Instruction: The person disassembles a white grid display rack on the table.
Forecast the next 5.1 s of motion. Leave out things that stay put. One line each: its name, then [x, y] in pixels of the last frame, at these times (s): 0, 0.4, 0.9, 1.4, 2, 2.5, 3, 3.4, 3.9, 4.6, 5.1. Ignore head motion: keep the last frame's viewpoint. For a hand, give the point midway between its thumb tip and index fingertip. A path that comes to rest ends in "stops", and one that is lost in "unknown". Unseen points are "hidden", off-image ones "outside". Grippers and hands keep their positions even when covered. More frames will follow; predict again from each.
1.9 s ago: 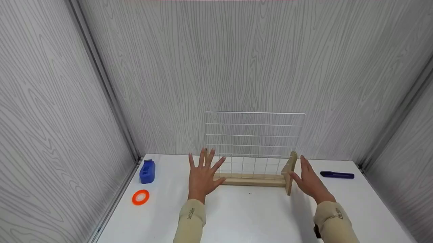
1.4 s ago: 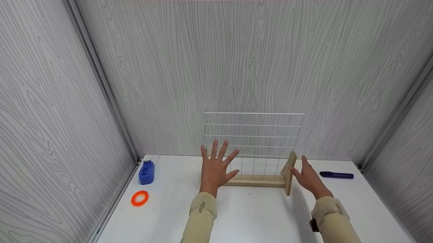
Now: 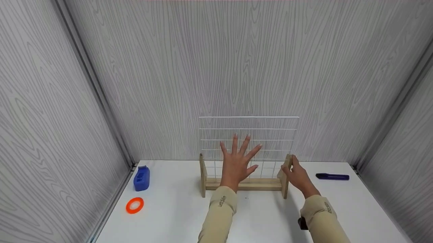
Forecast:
left hand: [257, 152] [260, 150] [259, 148] [260, 147] [259, 145] [258, 143] [255, 140] [256, 138] stops

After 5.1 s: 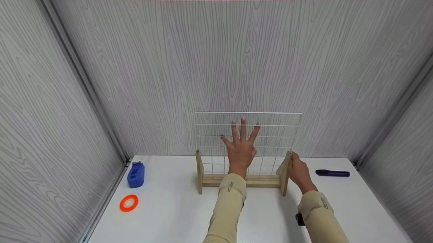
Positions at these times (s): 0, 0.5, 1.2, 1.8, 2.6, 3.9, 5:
white wire grid panel: [246, 148] [246, 148] [245, 142] [244, 139] hidden [247, 131] [245, 123]
left hand: [254, 132] [253, 131] [254, 125] [254, 122] unknown

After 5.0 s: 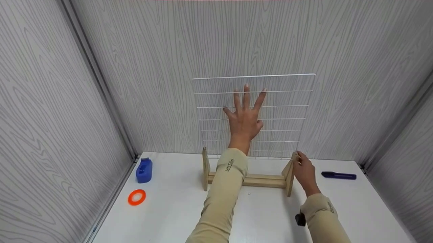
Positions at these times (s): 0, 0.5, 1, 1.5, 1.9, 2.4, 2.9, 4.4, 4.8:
white wire grid panel: [252, 122] [254, 118] [255, 116] [255, 114] [255, 112] [254, 112] [251, 112] [243, 122] [241, 124]

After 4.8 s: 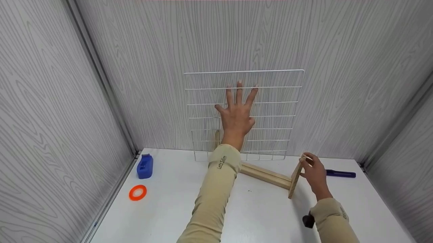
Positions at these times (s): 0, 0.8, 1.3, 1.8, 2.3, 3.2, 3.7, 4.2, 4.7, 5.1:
white wire grid panel: [242, 119] [238, 125] [236, 126] [235, 129] [234, 129] [232, 134] [233, 136] stops
wooden rack stand: [254, 171] [254, 173] [253, 174] [254, 175] [255, 176] [258, 178] [260, 179] [262, 179] [265, 180] [268, 181]
left hand: [251, 99] [248, 104] [246, 105] [245, 108] [243, 108] [240, 112] [241, 114] stops
right hand: [299, 152] [300, 156] [297, 162] [298, 165] [300, 168] [302, 175] [303, 177] [305, 179] [306, 180] [309, 183]

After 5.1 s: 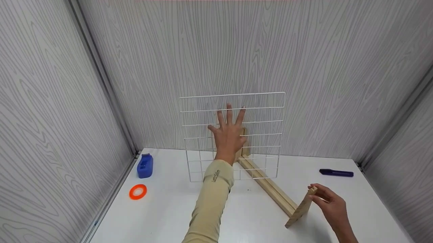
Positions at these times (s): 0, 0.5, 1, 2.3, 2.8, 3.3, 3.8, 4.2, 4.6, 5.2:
white wire grid panel: [233, 140] [234, 140] [232, 142] hidden [226, 153] [222, 167] [221, 172] [220, 175] [219, 178] [219, 181]
wooden rack stand: [266, 182] [269, 183] [271, 184] [277, 184] [282, 184] [286, 186] [287, 185] [288, 185] stops
right hand: [306, 185] [308, 189] [307, 190] [313, 197] [316, 200] [318, 202] [318, 203] [318, 202] stops

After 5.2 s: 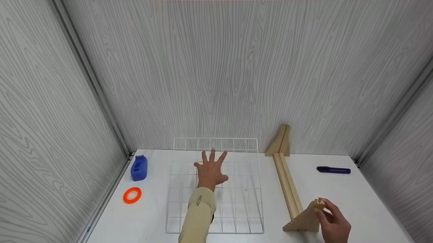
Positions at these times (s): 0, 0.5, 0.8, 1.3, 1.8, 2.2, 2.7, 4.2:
white wire grid panel: [216, 182] [216, 184] [216, 186] [216, 190] [217, 192] [218, 194] stops
left hand: [224, 160] [224, 163] [224, 165] [225, 170] [225, 174] [225, 177] stops

